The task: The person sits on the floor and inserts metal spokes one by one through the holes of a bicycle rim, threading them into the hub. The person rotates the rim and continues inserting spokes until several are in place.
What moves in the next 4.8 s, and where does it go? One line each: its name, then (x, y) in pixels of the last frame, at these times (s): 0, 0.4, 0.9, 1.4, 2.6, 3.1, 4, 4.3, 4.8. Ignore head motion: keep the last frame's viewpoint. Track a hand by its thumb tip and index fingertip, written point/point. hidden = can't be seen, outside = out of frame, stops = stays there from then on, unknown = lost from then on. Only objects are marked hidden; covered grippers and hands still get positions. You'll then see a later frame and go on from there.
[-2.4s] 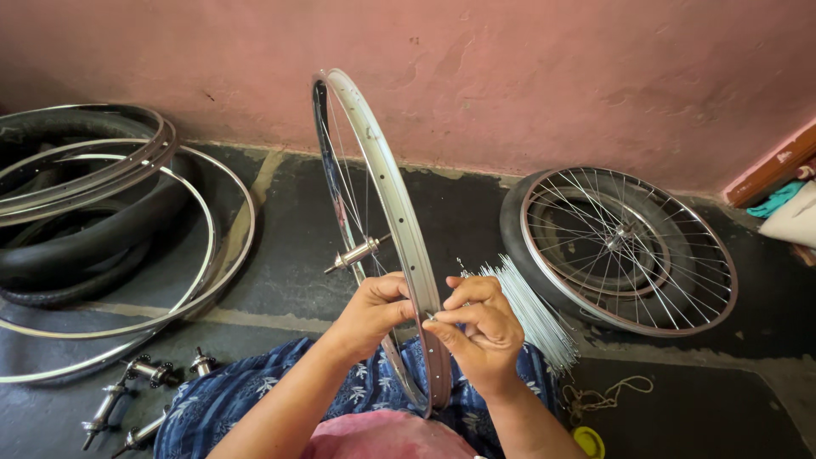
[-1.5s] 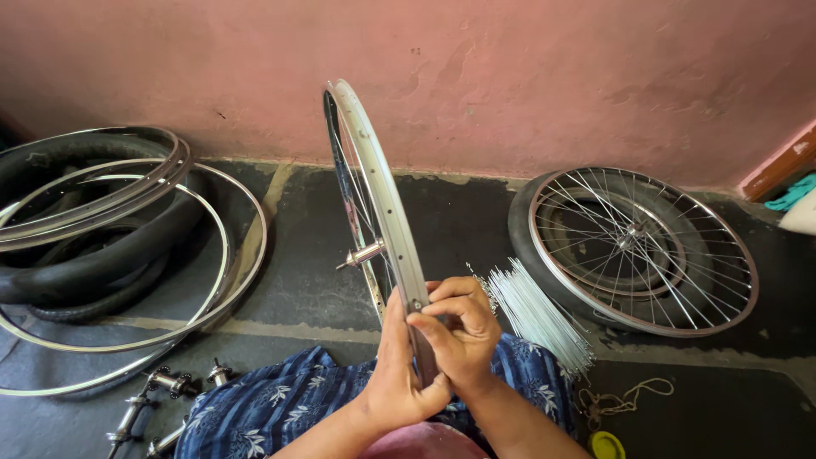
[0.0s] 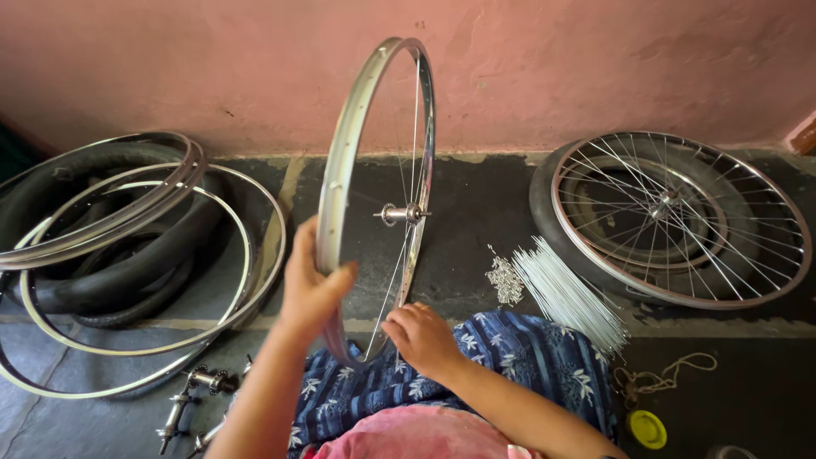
silver bicycle rim with hub and spokes: (376, 204) (382, 218) (370, 240) (391, 238) (372, 229) (359, 215) (372, 213) (375, 217) (403, 222)
left hand: (348, 272)/(330, 226) (379, 297)/(376, 260) (371, 332)/(362, 312) (388, 346)/(380, 321) (385, 335)/(386, 297) (370, 331)/(376, 280) (391, 304)/(399, 261) (397, 304)/(403, 262) (460, 299)/(449, 268)
right hand: (388, 324)/(391, 321) (423, 313)/(418, 302) (398, 299)/(384, 288) (379, 316)/(367, 297) (499, 263)/(496, 250) (495, 278)/(489, 268) (499, 253)/(503, 254) (500, 245)/(503, 240) (434, 388)/(440, 380)

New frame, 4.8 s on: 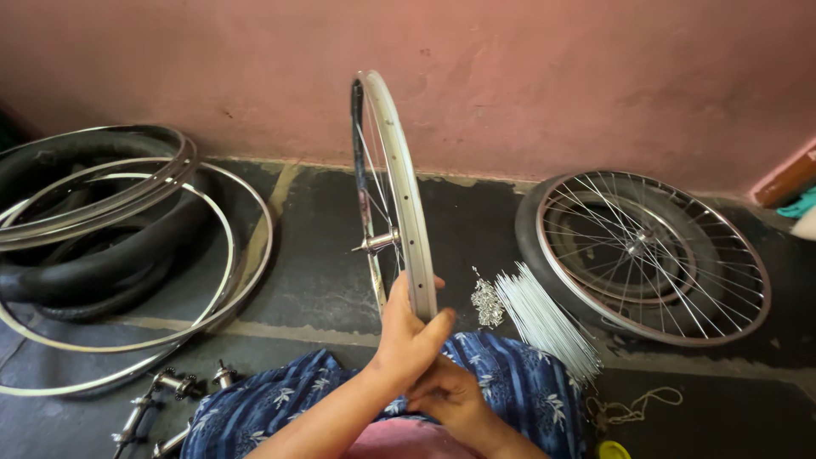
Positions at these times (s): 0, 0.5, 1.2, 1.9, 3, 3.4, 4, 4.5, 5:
silver bicycle rim with hub and spokes: (393, 237) (404, 248) (403, 253) stops
small metal spoke nipple: hidden hidden (516, 370) (450, 320) (466, 307) hidden hidden hidden hidden
left hand: (443, 317)/(434, 285) (439, 318)/(443, 316) (445, 318)/(452, 319) (443, 317)/(449, 317) (456, 321)/(461, 318) (456, 317)/(461, 315) (453, 314)/(458, 312) (452, 322)/(461, 315) (454, 321)/(472, 315)
right hand: (410, 406)/(416, 399) (429, 431)/(435, 421) (512, 379)/(513, 369) (460, 332)/(459, 319) (472, 325)/(470, 311) (473, 328)/(467, 312) (461, 329)/(458, 314) (461, 345)/(459, 318) (467, 333)/(466, 321)

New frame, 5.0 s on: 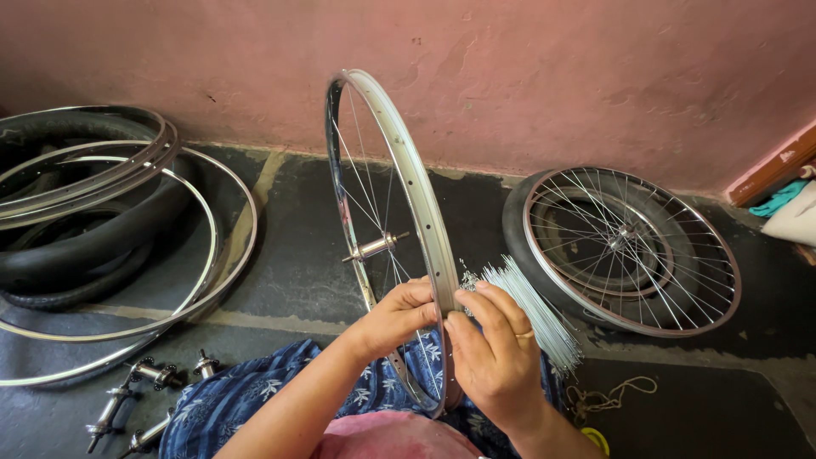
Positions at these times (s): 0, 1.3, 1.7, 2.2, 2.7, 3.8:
left hand: (441, 310)/(459, 305) (445, 309)/(453, 302) (446, 311)/(454, 301) (440, 308)/(450, 301) (443, 308)/(451, 314) (435, 309)/(442, 310)
right hand: (454, 321)/(453, 309) (459, 320)/(453, 307) (455, 330)/(449, 313) (451, 320)/(449, 307) (438, 373)/(473, 331) (452, 330)/(449, 312)

